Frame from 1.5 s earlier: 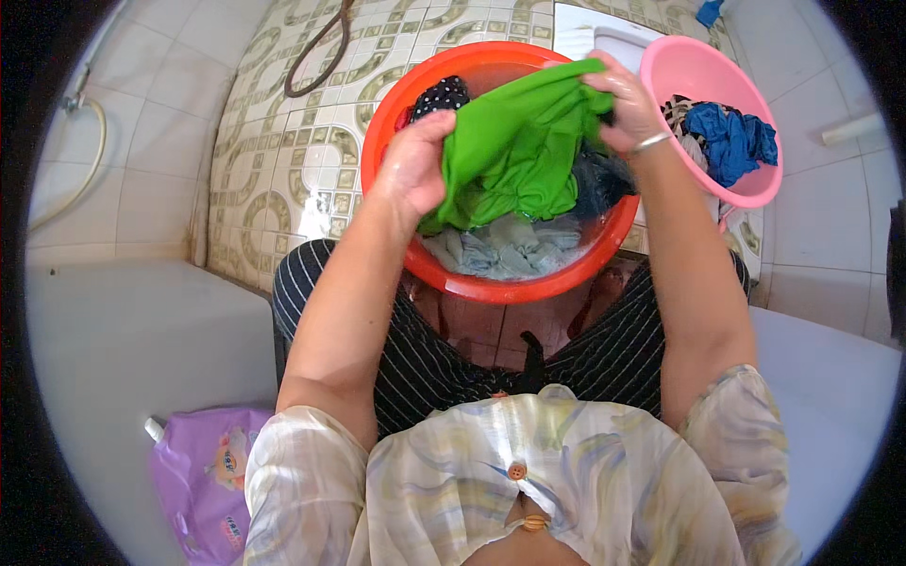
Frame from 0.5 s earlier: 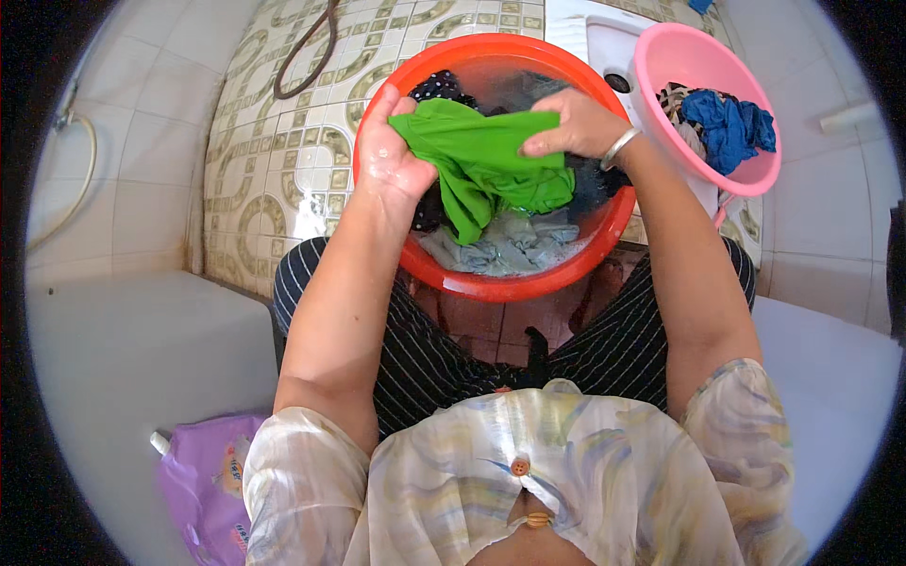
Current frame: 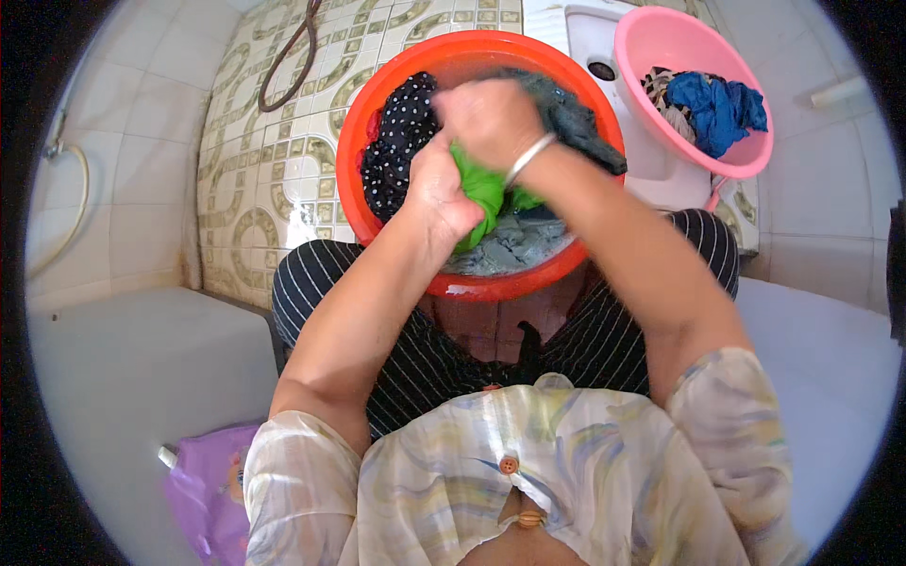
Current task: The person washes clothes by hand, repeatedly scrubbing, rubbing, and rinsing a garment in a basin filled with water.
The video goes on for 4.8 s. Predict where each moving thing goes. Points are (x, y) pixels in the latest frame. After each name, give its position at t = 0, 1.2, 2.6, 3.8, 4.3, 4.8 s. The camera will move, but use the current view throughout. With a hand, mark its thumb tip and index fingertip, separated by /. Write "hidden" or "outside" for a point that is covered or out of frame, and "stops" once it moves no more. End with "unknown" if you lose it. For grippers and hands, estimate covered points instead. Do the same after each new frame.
green shirt with black trim: (481, 191) (469, 192) (448, 147) (478, 142) (490, 192) (462, 162)
left hand: (452, 121)/(466, 134) (427, 189)/(419, 184) (373, 96)/(373, 99) (401, 93)/(443, 90) (458, 112)/(487, 109) (365, 85)/(423, 82)
right hand: (440, 132)/(447, 131) (509, 156)/(519, 163) (544, 88)/(534, 83) (526, 71)/(508, 59) (450, 116)/(465, 121) (494, 126)/(501, 124)

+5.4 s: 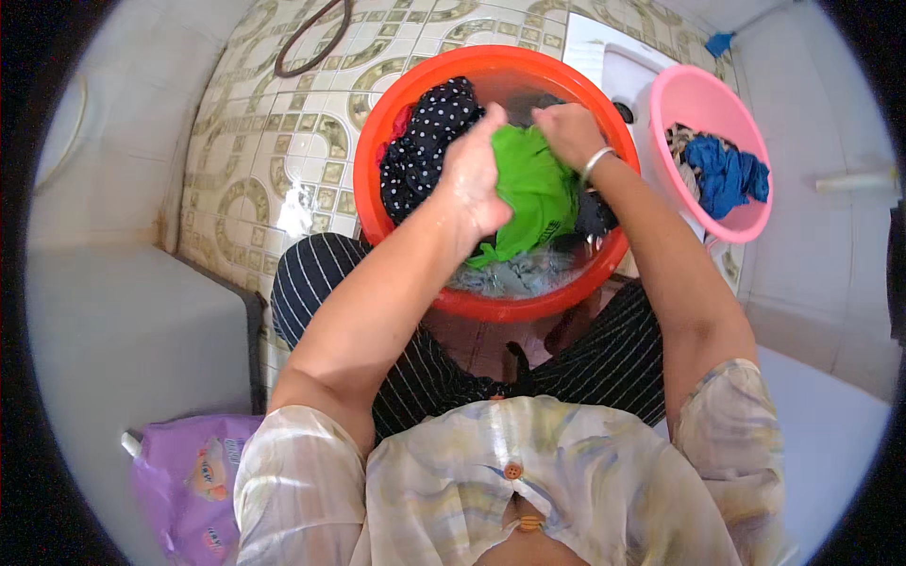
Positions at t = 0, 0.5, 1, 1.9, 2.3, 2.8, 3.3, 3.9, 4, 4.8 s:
green shirt with black trim: (529, 191) (515, 184) (529, 188) (537, 171) (534, 217) (523, 168) (482, 177) (531, 186) (532, 188) (553, 172)
left hand: (496, 107)/(535, 125) (465, 142)/(456, 124) (429, 133)/(462, 127) (482, 113)/(511, 121) (516, 126)/(545, 134) (455, 82)/(506, 93) (469, 118)/(504, 121) (506, 114)/(544, 130) (502, 105)/(541, 129) (490, 103)/(506, 102)
right hand: (537, 115)/(547, 119) (513, 128)/(513, 115) (423, 164)/(430, 159) (593, 123)/(580, 107) (508, 126)/(522, 136) (571, 112)/(574, 122) (468, 188)/(466, 156) (551, 121)/(558, 130) (567, 121)/(571, 128) (615, 116)/(600, 115)

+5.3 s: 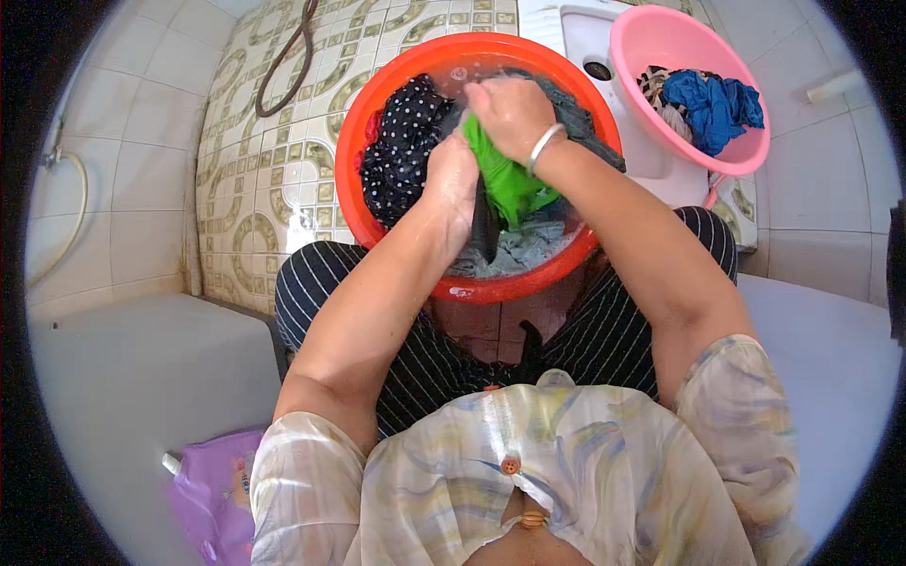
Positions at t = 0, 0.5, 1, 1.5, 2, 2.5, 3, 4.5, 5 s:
green shirt with black trim: (507, 181) (470, 139) (514, 139) (485, 133) (493, 135) (484, 136) (475, 208) (449, 154) (492, 204)
left hand: (466, 108)/(491, 111) (365, 78)/(383, 82) (444, 147)/(442, 161) (372, 96)/(405, 92) (416, 157)/(406, 123) (402, 93)/(436, 79) (447, 119)/(466, 120) (355, 95)/(394, 77) (440, 114)/(470, 111)
right hand: (455, 100)/(470, 113) (523, 45)/(525, 70) (566, 21)/(540, 46) (586, 18)/(563, 37) (558, 66)/(538, 57) (518, 56)/(504, 50) (416, 144)/(432, 145) (513, 129)/(501, 106) (414, 127)/(425, 125)

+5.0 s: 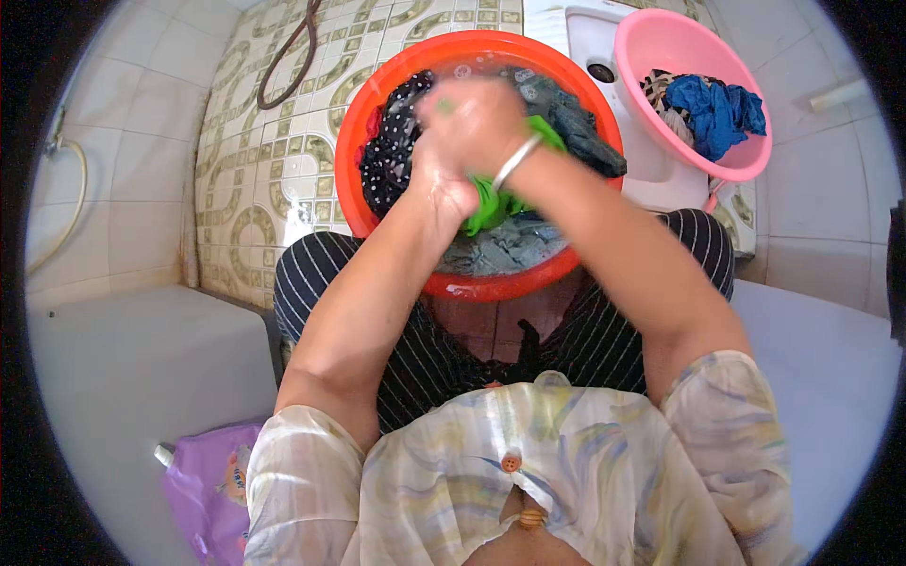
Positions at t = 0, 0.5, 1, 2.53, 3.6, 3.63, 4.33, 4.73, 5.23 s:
green shirt with black trim: (495, 201) (488, 157) (506, 140) (420, 159) (407, 152) (410, 150) (396, 133) (399, 152) (403, 151)
left hand: (446, 110)/(476, 108) (414, 91)/(430, 109) (457, 164)/(456, 148) (312, 128)/(318, 131) (277, 160)/(285, 157) (276, 160)/(284, 157) (227, 163)/(245, 151) (273, 166)/(280, 157) (306, 171)/(295, 147)
right hand: (421, 120)/(431, 120) (500, 71)/(512, 76) (593, 43)/(567, 34) (516, 177)/(538, 160) (531, 122)/(545, 124) (534, 132)/(550, 131) outside (527, 30)/(526, 28) (502, 113)/(504, 108)

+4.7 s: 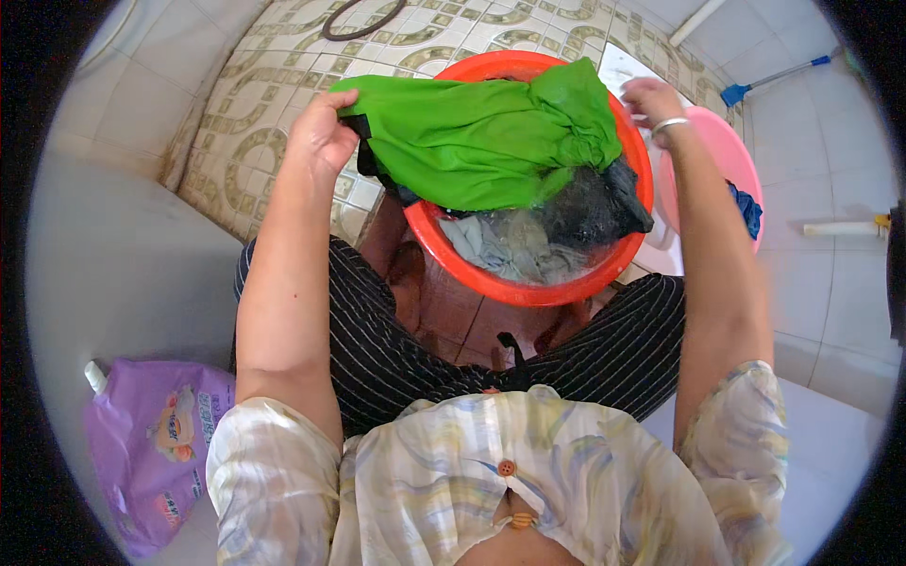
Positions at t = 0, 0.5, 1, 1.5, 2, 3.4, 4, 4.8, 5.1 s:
green shirt with black trim: (481, 139) (488, 140) (486, 126) (497, 125) (505, 113) (513, 140) (535, 131) (555, 124) (497, 141)
left hand: (354, 91)/(361, 86) (404, 111)/(387, 84) (395, 104)/(398, 100) (419, 161)/(397, 110) (364, 76)/(376, 52) (417, 191)/(443, 138) (405, 84)/(458, 103) (498, 103)/(499, 102) (416, 75)/(427, 82)
right hand: (624, 91)/(623, 89) (575, 147)/(579, 144) (569, 108)/(568, 106) (550, 151)/(550, 155) (656, 69)/(646, 72) (658, 129)/(662, 132) (604, 95)/(578, 94) (672, 104)/(665, 97) (550, 239)/(546, 231)

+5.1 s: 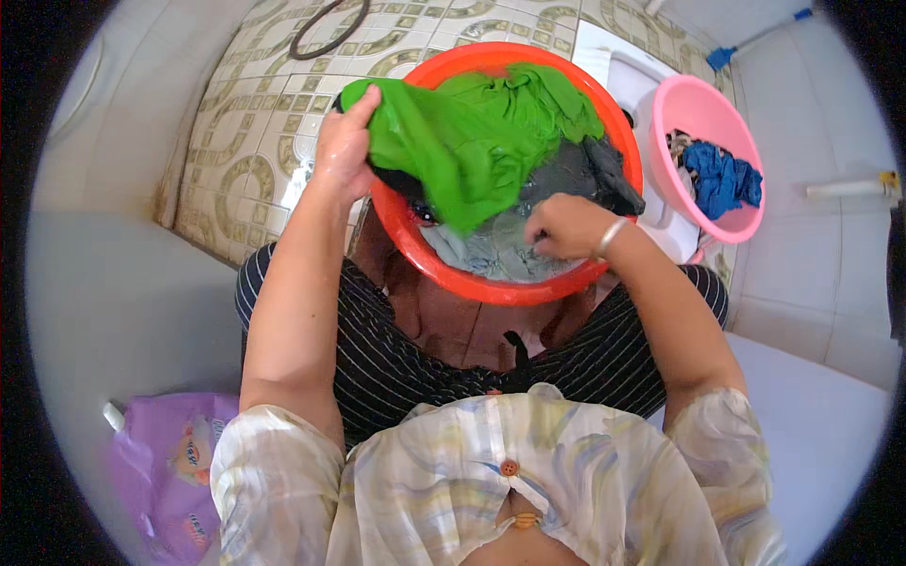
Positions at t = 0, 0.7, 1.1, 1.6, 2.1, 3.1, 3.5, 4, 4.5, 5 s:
green shirt with black trim: (467, 141) (455, 144) (475, 138) (483, 121) (443, 152) (462, 112) (439, 153) (481, 128) (477, 125) (451, 143)
left hand: (374, 87)/(389, 91) (368, 90)/(390, 95) (368, 94)/(388, 101) (371, 127)/(390, 125) (395, 156)/(413, 165) (464, 177)/(467, 170) (399, 159)/(408, 153) (375, 155)/(395, 159) (370, 153)/(393, 156) (337, 110)/(380, 105)
right hand: (538, 235)/(533, 227) (474, 200)/(487, 198) (637, 121)/(645, 130) (603, 1)/(615, 6) (377, 77)/(375, 75) (336, 194)/(331, 185) (347, 84)/(346, 86) (419, 147)/(416, 142) (420, 156)/(421, 120) (501, 116)/(501, 100)

